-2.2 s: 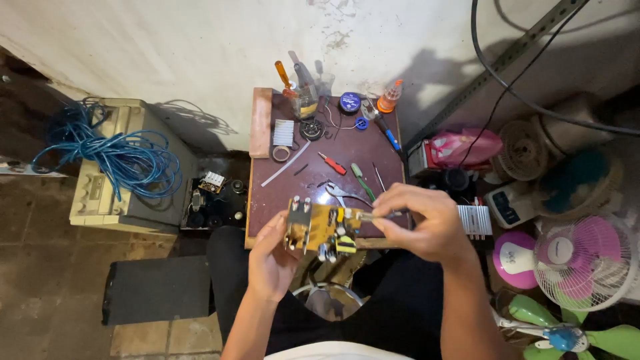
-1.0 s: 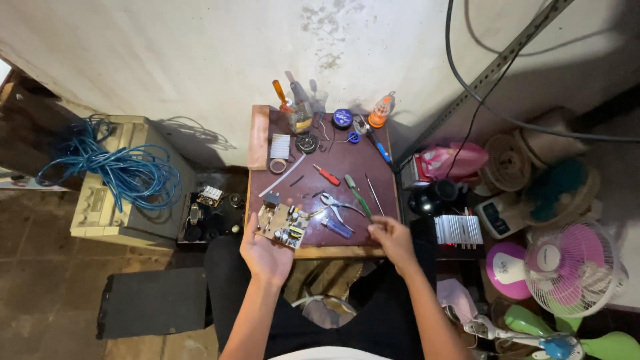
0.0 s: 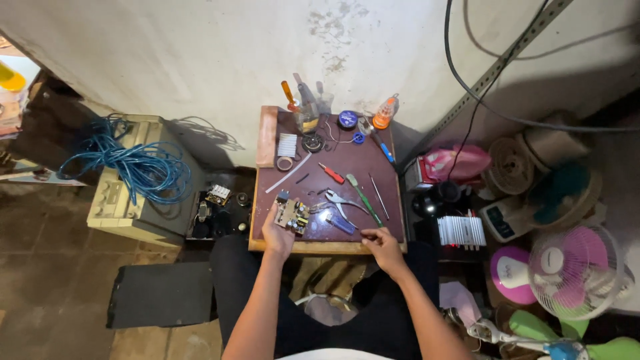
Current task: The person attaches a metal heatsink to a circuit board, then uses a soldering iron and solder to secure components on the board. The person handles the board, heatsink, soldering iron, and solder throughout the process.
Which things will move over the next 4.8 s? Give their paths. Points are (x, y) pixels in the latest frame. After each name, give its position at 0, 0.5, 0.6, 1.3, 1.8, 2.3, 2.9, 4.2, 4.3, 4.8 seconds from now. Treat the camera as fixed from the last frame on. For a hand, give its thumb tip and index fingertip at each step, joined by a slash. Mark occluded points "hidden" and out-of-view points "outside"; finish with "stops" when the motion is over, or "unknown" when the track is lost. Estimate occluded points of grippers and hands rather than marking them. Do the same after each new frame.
left hand: (275, 203)/(286, 196) (274, 201)/(287, 193) (272, 202)/(287, 194) (261, 204)/(282, 198) (257, 207)/(281, 198) (261, 209)/(282, 204) (257, 199)/(286, 191) stops
right hand: (364, 239)/(362, 231) (367, 240)/(361, 233) (366, 241)/(360, 233) (365, 242)/(362, 232) (364, 243)/(361, 234) (374, 222)/(376, 217) (372, 216)/(372, 211) (376, 184)/(376, 180) (372, 180)/(372, 175) (294, 153)/(293, 153)

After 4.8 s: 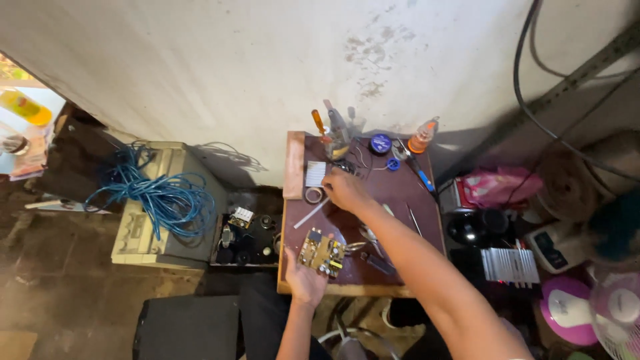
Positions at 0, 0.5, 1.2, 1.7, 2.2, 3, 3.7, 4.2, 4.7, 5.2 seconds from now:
yellow and green circuit board: (323, 253) (320, 251) (320, 252) (322, 255) (322, 254) (324, 253) (346, 255) (349, 258) stops
finned aluminum heatsink: (316, 174) (314, 171) (361, 186) (389, 191) (389, 188) (415, 209) (419, 230) (411, 244) (417, 252) (420, 251)
left hand: (288, 246)/(312, 232) (285, 244)/(307, 233) (286, 246)/(313, 231) (283, 244)/(311, 235) (283, 246)/(312, 236) (289, 243)/(317, 231) (306, 248)/(341, 239) (312, 241)/(346, 233) (307, 235)/(349, 233) (308, 236)/(349, 239)
right hand: (326, 188)/(324, 187) (321, 185)/(323, 185) (367, 204)/(373, 203) (397, 205)/(402, 205) (376, 192)/(403, 183) (436, 212)/(400, 194) (404, 246)/(420, 211) (432, 241)/(396, 217) (429, 238)/(393, 223) (428, 240)/(394, 224)

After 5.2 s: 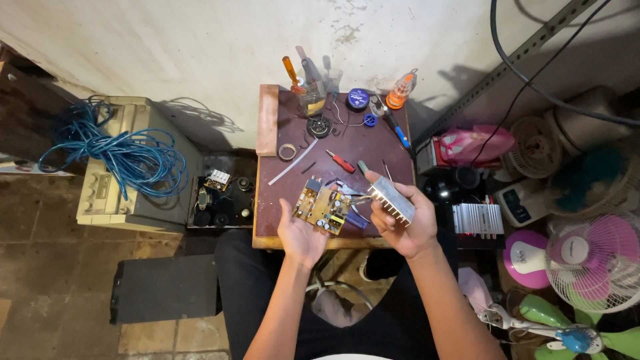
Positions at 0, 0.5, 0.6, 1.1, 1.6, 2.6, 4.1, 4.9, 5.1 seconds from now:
finned aluminum heatsink: (392, 201) (359, 204) (353, 204) (338, 207) (332, 206) (332, 206) (336, 205) (391, 185) (381, 205)
left hand: (278, 185)/(320, 187) (277, 185)/(321, 181) (278, 193)/(318, 182) (280, 196)/(321, 185) (291, 189)/(328, 189) (290, 190)/(308, 201) (291, 199)/(324, 196) (289, 196)/(324, 177) (286, 192)/(319, 174)
right hand: (399, 187)/(367, 174) (367, 197)/(356, 175) (358, 208)/(354, 176) (331, 236)/(351, 181) (327, 230)/(342, 183) (321, 232)/(340, 183) (321, 232)/(347, 181) (420, 183)/(380, 164) (388, 209)/(373, 172)

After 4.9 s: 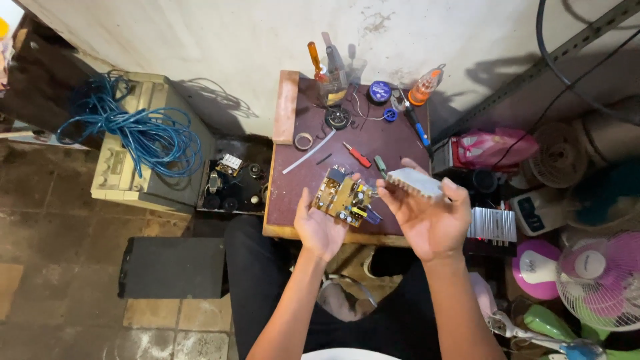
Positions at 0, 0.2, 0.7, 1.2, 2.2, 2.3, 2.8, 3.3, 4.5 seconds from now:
finned aluminum heatsink: (415, 184) (402, 203) (361, 207) (358, 204) (380, 196) (372, 197) (358, 199) (356, 195) (364, 195)
left hand: (307, 186)/(343, 170) (304, 182)/(338, 167) (306, 183)/(341, 173) (309, 178)/(341, 171) (301, 173)/(344, 164) (304, 176)/(351, 169) (313, 183)/(358, 178) (312, 183)/(355, 176) (328, 190)/(348, 166)
right hand: (447, 184)/(404, 161) (409, 208)/(396, 169) (339, 208)/(345, 203) (340, 204)/(344, 202) (350, 228)/(381, 161) (343, 232)/(374, 163) (333, 224)/(361, 172) (342, 223)/(365, 170) (348, 222)/(378, 163)

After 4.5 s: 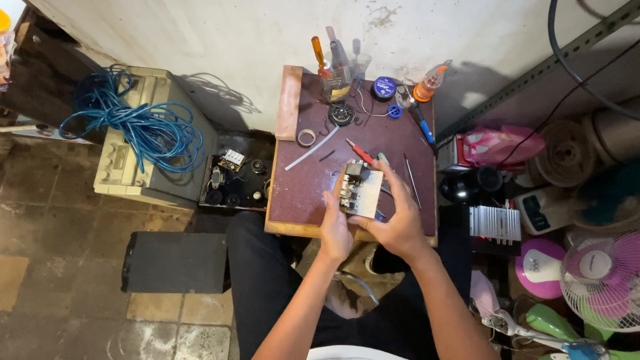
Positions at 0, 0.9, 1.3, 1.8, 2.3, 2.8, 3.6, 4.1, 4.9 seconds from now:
yellow and green circuit board: (353, 188) (365, 192) (363, 194) (366, 199) (368, 202) (370, 201) (358, 194) (364, 195) (365, 199)
finned aluminum heatsink: (367, 194) (377, 198) (377, 200) (381, 205) (382, 208) (385, 204) hidden hidden hidden
left hand: (330, 189)/(350, 165) (382, 238)/(353, 162) (363, 233)/(352, 165) (371, 234)/(364, 167) (373, 240)/(361, 172) (372, 235)/(339, 158) (360, 222)/(339, 159) (371, 222)/(349, 159) (378, 226)/(343, 157)
right hand: (350, 221)/(381, 162) (366, 230)/(389, 170) (368, 234)/(386, 171) (367, 241)/(387, 176) (367, 245)/(387, 179) (367, 240)/(382, 166) (373, 204)/(373, 182) (384, 201)/(373, 189) (374, 228)/(375, 188)

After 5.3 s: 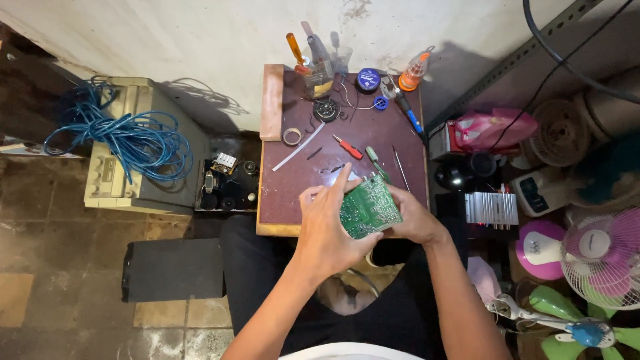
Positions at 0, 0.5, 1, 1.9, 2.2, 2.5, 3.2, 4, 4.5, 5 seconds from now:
yellow and green circuit board: (369, 207) (370, 208) (370, 208) (318, 188) (323, 183) stops
left hand: (376, 239)/(347, 165) (375, 240)/(349, 165) (372, 237)/(353, 167) (331, 207)/(298, 157) (334, 201)/(304, 154) (334, 201)/(308, 154) (329, 202)/(312, 155) stops
right hand: (370, 238)/(363, 185) (367, 239)/(362, 190) (368, 238)/(362, 195) (392, 229)/(387, 203) (387, 222)/(382, 198) (380, 221)/(376, 197) (348, 126)/(346, 120) (332, 113)/(332, 110) (334, 112)/(336, 112) (340, 101)/(340, 98)

